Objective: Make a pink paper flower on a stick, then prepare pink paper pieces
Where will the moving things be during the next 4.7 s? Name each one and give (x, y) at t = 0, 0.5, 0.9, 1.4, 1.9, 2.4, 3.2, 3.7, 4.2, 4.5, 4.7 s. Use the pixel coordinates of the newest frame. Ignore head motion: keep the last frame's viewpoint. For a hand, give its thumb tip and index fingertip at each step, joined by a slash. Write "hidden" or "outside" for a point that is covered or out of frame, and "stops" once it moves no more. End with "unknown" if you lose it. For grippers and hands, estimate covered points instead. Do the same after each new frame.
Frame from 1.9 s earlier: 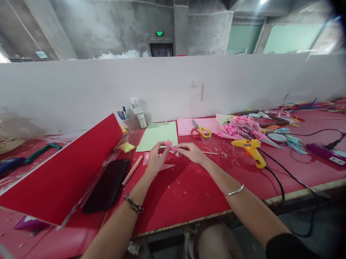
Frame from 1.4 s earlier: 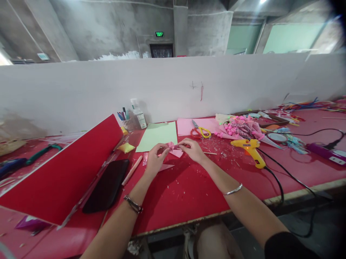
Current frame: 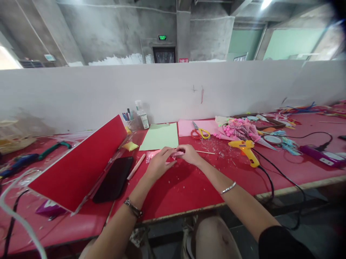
thin wooden stick: (202, 152) (196, 152) (199, 153) (198, 170) (189, 193) (190, 196) (193, 190) stops
pink paper petal piece: hidden (184, 185) (179, 175) (176, 189) (178, 191) (179, 191) (177, 189) (181, 190) stops
left hand: (176, 160)/(177, 154) (174, 188)/(176, 188) (174, 180)/(174, 178) (172, 195)/(174, 191) (173, 196)/(172, 195) (176, 197)/(174, 199) (177, 195)/(176, 195) (178, 193)/(180, 191) (177, 195)/(179, 193) (178, 191)/(176, 192) (180, 191)/(176, 192)
right hand: (175, 155)/(174, 156) (203, 153)/(201, 149) (203, 156)/(204, 152) (205, 171)/(201, 170) (205, 191)/(194, 186) (200, 198)/(194, 194) (184, 195)/(186, 198) (185, 194)/(185, 194) (185, 189)/(186, 192) stops

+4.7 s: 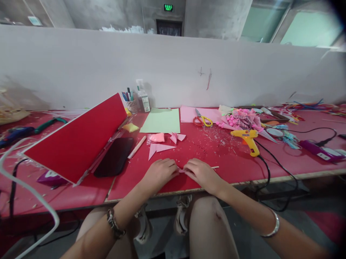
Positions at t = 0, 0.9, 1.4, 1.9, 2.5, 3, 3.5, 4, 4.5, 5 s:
thin wooden stick: (195, 170) (207, 166) (206, 169) (205, 166) (209, 162) (207, 163) (203, 174) (206, 168) (200, 172) (199, 172)
pink paper petal piece: (181, 170) (180, 165) (180, 169) (189, 166) (182, 164) (184, 162) (193, 174) (186, 168) (190, 173) (185, 172)
left hand: (179, 172)/(176, 172) (179, 167)/(174, 172) (186, 172)/(186, 176) (188, 171)/(189, 172) (190, 162)/(184, 179) (185, 160)/(184, 176) (188, 180)/(191, 175) (185, 162)/(177, 175) (184, 173)/(180, 173) (185, 174)/(177, 176)
right hand: (186, 172)/(185, 173) (190, 168)/(190, 170) (193, 175)/(192, 173) (195, 169)/(199, 176) (199, 172)/(194, 170) (192, 166)/(196, 168) (195, 174)/(202, 186) (188, 170)/(194, 171) (189, 173)/(195, 180) (186, 174)/(194, 177)

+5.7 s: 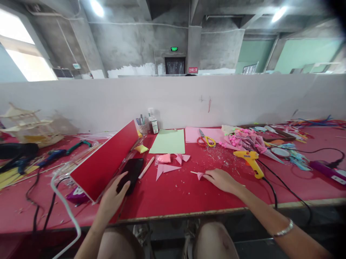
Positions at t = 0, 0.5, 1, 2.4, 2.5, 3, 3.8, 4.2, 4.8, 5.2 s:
thin wooden stick: (211, 178) (220, 182) (220, 182) (220, 181) (216, 182) (196, 178) (202, 172) (204, 160) (207, 160) (207, 160)
pink paper petal piece: (200, 176) (205, 177) (205, 176) (206, 176) (201, 179) (182, 184) (178, 177) (173, 172) (189, 174) (190, 174)
left hand: (129, 181)/(128, 172) (122, 184)/(118, 176) (123, 184)/(118, 176) (115, 187)/(116, 183) (132, 188)/(135, 184) (182, 187)/(184, 185) (179, 177)/(183, 175) (174, 172)/(176, 168) (189, 178)/(190, 173) (186, 174)/(189, 172)
right hand: (203, 173)/(205, 179) (210, 179)/(211, 182) (210, 179)/(211, 183) (211, 179)/(211, 182) (207, 181)/(206, 183) (188, 182)/(191, 184) (190, 181)/(190, 177) (202, 167)/(199, 156) (192, 170)/(188, 172) (191, 170)/(189, 167)

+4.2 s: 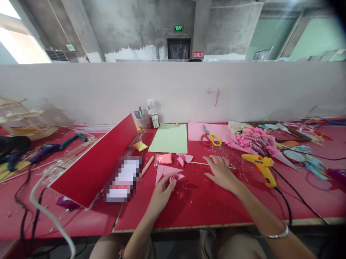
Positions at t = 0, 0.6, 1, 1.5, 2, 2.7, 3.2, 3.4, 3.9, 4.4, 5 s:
curled pink paper piece: (181, 160) (181, 160) (181, 160) (181, 160) (181, 160) (181, 158) (182, 163) (183, 168) (183, 173) (186, 181) (187, 182)
pink paper petal piece: (175, 178) (193, 183) (193, 184) (186, 216) (186, 211) (198, 182) (196, 179) (197, 179) (197, 173) (193, 181) (194, 180)
left hand: (176, 180)/(178, 173) (192, 189)/(194, 181) (190, 185)/(193, 180) (190, 183)/(192, 180) (168, 180)/(169, 175) (181, 164)/(181, 154) (183, 164)/(186, 154) (183, 176)/(187, 161) (182, 174)/(186, 174) (184, 183)/(192, 178) (187, 183)/(192, 181)
right hand: (206, 172)/(203, 159) (196, 180)/(192, 182) (196, 181)/(193, 177) (194, 184)/(192, 184) (184, 222)/(181, 206) (199, 183)/(197, 180) (201, 182)/(197, 176) (200, 183)/(195, 181) (203, 176)/(202, 177) (198, 182)/(196, 180) (197, 182)/(193, 175)

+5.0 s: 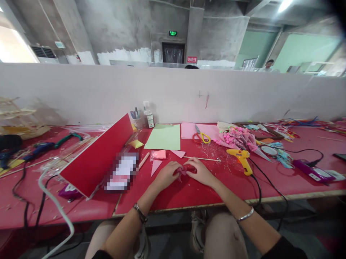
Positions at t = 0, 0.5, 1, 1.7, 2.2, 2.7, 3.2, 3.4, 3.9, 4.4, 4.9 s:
curled pink paper piece: (180, 173) (181, 171) (180, 173) (178, 169) (186, 167) (188, 168) (185, 169) (185, 171) (185, 175) (182, 171) (177, 169)
pink paper petal piece: (185, 170) (186, 173) (186, 173) (186, 172) (190, 167) (191, 166) (189, 168) (188, 173) (190, 171) (186, 172) (188, 169)
left hand: (179, 173)/(183, 171) (183, 174)/(186, 169) (183, 175)/(185, 172) (177, 170)/(182, 165) (189, 168)/(190, 165) (191, 166)/(193, 167) (190, 169)/(192, 166) (188, 168)/(190, 167) (188, 174)/(190, 174) (188, 175)/(188, 173) (181, 171)/(183, 178)
right hand: (188, 172)/(184, 166) (187, 173)/(185, 170) (187, 176)/(185, 167) (189, 175)/(187, 176) (190, 172)/(188, 173) (190, 172)/(188, 172) (190, 174)/(192, 177) (189, 174)/(193, 178) (194, 168)/(191, 171) (189, 172)/(189, 174) (195, 167)/(193, 165)

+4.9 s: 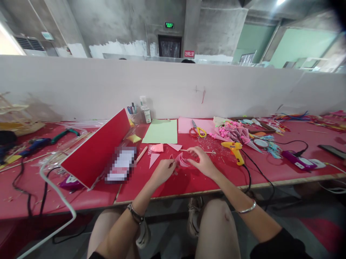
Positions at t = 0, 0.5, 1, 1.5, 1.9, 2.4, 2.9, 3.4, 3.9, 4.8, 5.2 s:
yellow glue gun: (235, 148) (235, 148) (235, 148) (235, 148) (234, 148) (227, 139) (207, 122) (188, 134) (185, 138) stops
curled pink paper piece: (174, 160) (174, 160) (173, 161) (176, 161) (175, 161) (178, 159) (174, 150) (169, 145) (170, 147) stops
left hand: (177, 162)/(179, 169) (177, 162)/(176, 165) (171, 162)/(168, 157) (175, 159)/(174, 160) (171, 159)/(172, 163) (175, 158)/(176, 157) (176, 152)/(176, 150) (169, 145)/(172, 144) (171, 146)/(173, 148) stops
right hand: (190, 158)/(188, 156) (184, 161)/(184, 161) (194, 161)/(191, 161) (213, 156)/(210, 155) (239, 158)/(243, 155) (226, 147)/(227, 145) (202, 130)/(205, 130) (184, 142)/(189, 140) (185, 144)/(188, 143) (188, 145)/(189, 143) (189, 145)/(190, 142)

